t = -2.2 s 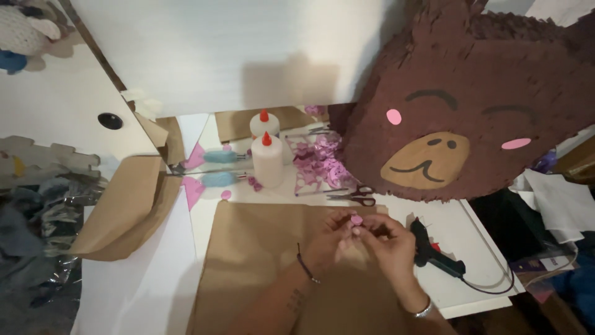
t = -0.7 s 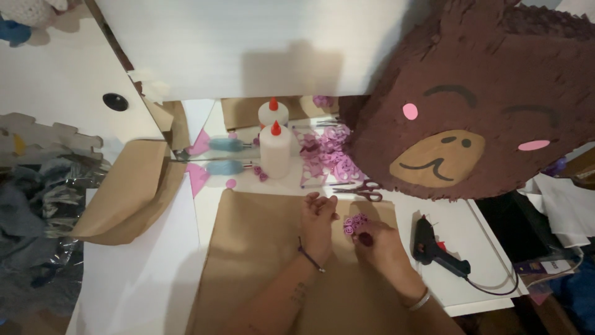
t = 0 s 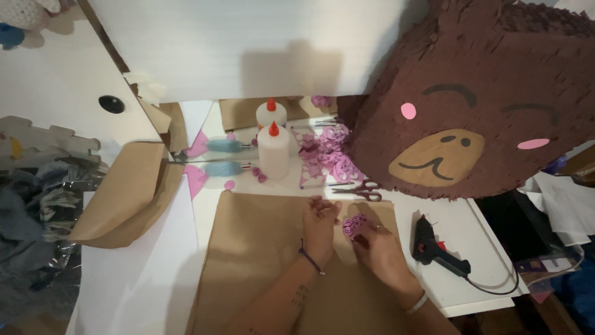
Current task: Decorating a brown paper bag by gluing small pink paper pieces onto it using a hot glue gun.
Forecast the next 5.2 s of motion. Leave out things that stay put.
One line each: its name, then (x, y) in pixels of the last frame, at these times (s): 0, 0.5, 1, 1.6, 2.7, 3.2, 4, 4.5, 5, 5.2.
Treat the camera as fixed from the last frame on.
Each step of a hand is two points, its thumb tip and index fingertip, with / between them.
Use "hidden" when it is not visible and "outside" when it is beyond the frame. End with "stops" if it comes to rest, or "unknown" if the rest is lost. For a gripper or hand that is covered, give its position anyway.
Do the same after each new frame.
black hot glue gun: (433, 249) (433, 249) (433, 249) (433, 249) (433, 249) (433, 249) (429, 248) (432, 242) (408, 242) (408, 241)
small pink paper piece: (261, 178) (261, 178) (261, 178) (261, 178) (261, 178) (255, 173) (245, 165) (348, 198) (363, 214) (366, 216)
left hand: (339, 205)/(324, 199) (349, 234)/(351, 228) (346, 236)/(351, 214) (350, 238)/(341, 200) (301, 194)/(299, 191) (263, 175)/(253, 164) (253, 168)/(252, 169) (343, 198)/(351, 195) (357, 213)/(366, 208) (361, 216)/(368, 210)
right hand: (356, 242)/(356, 235) (362, 244)/(358, 222) (365, 240)/(359, 229) (374, 239)/(367, 219) (404, 257)/(395, 232) (390, 273)/(390, 269) (424, 253)/(439, 240) (419, 253)/(433, 238) (389, 255)/(406, 247) (387, 253)/(414, 251)

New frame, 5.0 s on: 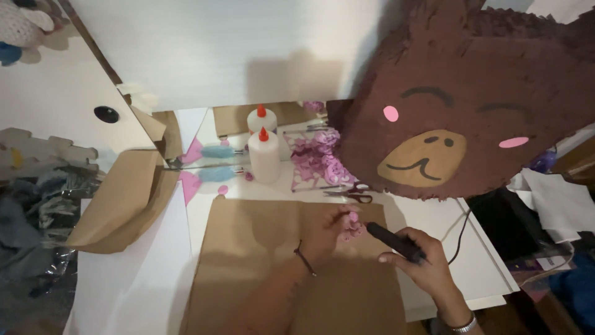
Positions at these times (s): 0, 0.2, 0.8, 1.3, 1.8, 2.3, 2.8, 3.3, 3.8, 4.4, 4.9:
left hand: (347, 216)/(357, 211) (352, 218)/(359, 213) (357, 224)/(362, 214) stops
right hand: (379, 257)/(397, 249) (378, 255)/(404, 252) (376, 252)/(405, 254) (380, 251)/(404, 254) (384, 250)/(402, 250) (381, 247)/(411, 252) (382, 249)/(410, 255) (381, 250)/(405, 252) (383, 253)/(411, 253) (385, 252)/(410, 248) (383, 247)/(409, 244)

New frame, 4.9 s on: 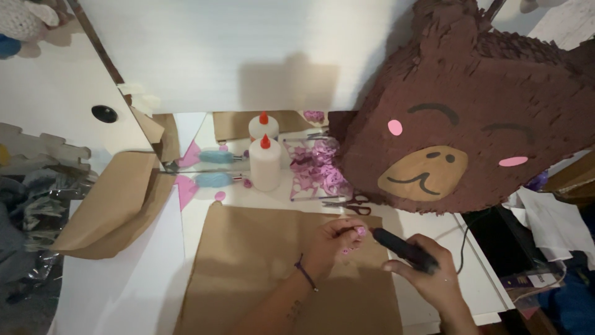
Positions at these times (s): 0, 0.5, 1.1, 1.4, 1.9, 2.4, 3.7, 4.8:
black hot glue gun: (405, 249) (414, 248) (409, 263) (426, 249) (413, 251) (425, 260) stops
small pink paper piece: (361, 231) (360, 231) (359, 229) (357, 227) (349, 218) (346, 220) (342, 226) hidden
left hand: (358, 232)/(363, 227) (358, 233)/(363, 225) (358, 233)/(362, 225) (352, 230)/(359, 221) (347, 221)/(350, 214) (346, 225)/(348, 215) (352, 259)/(328, 215) (342, 251)/(327, 213)
right hand: (383, 262)/(409, 259) (389, 261)/(411, 254) (396, 274)/(413, 259) (433, 265)/(436, 244) (413, 266)/(421, 233) (349, 229)/(353, 220) (341, 225)/(333, 223) (345, 231)/(330, 232)

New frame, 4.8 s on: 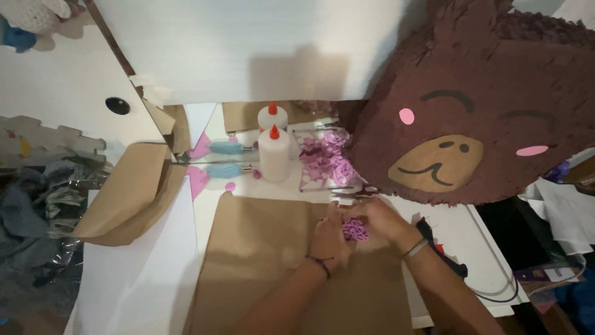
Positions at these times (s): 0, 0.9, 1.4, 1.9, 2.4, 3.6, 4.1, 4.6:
small pink paper piece: (257, 174) (257, 174) (257, 174) (257, 174) (257, 174) (257, 174) (246, 169) (235, 163)
left hand: (352, 241)/(337, 203) (357, 246)/(351, 206) (351, 246)/(347, 207) (355, 246)/(350, 205) (353, 250)/(347, 216) (235, 171)/(234, 164) (257, 175)/(257, 176) (241, 165)/(233, 151)
right hand: (356, 222)/(340, 222) (365, 222)/(354, 217) (366, 238)/(358, 220) (365, 243)/(353, 218) (365, 246)/(355, 217) (370, 245)/(363, 215) (431, 269)/(439, 242) (431, 265)/(436, 238)

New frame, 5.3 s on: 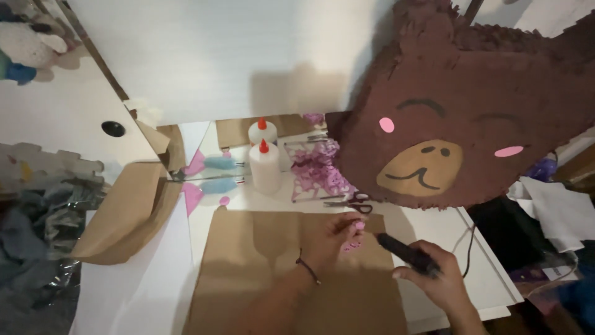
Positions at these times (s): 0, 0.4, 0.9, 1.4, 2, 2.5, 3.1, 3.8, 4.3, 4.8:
right hand: (391, 271)/(411, 263) (381, 272)/(413, 265) (380, 268)/(411, 267) (379, 269)/(411, 266) (378, 270)/(410, 267) (381, 264)/(413, 264) (383, 261)/(415, 262) (385, 263)/(416, 262) (389, 264)/(420, 261) (394, 272)/(408, 254)

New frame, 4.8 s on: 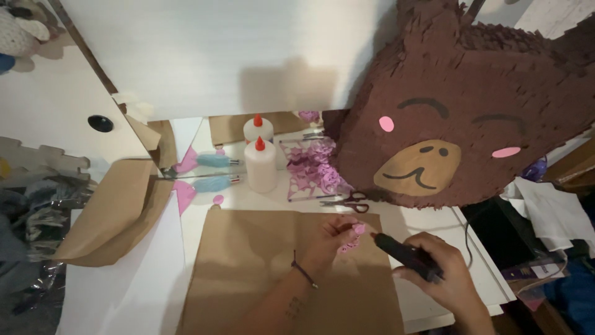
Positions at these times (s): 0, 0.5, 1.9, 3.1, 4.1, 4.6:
black hot glue gun: (409, 257) (426, 256) (436, 274) stops
small pink paper piece: (359, 229) (361, 233) (379, 241) (352, 248) hidden hidden
left hand: (359, 230)/(359, 225) (361, 233)/(358, 225) (327, 210)/(324, 202) (345, 256)/(339, 215) (346, 256)/(340, 218) (347, 255)/(342, 228)
right hand: (393, 272)/(408, 254) (429, 280)/(435, 248) (376, 252)/(376, 240) (356, 257)/(351, 249) (349, 228)/(345, 222) (347, 230)/(342, 227)

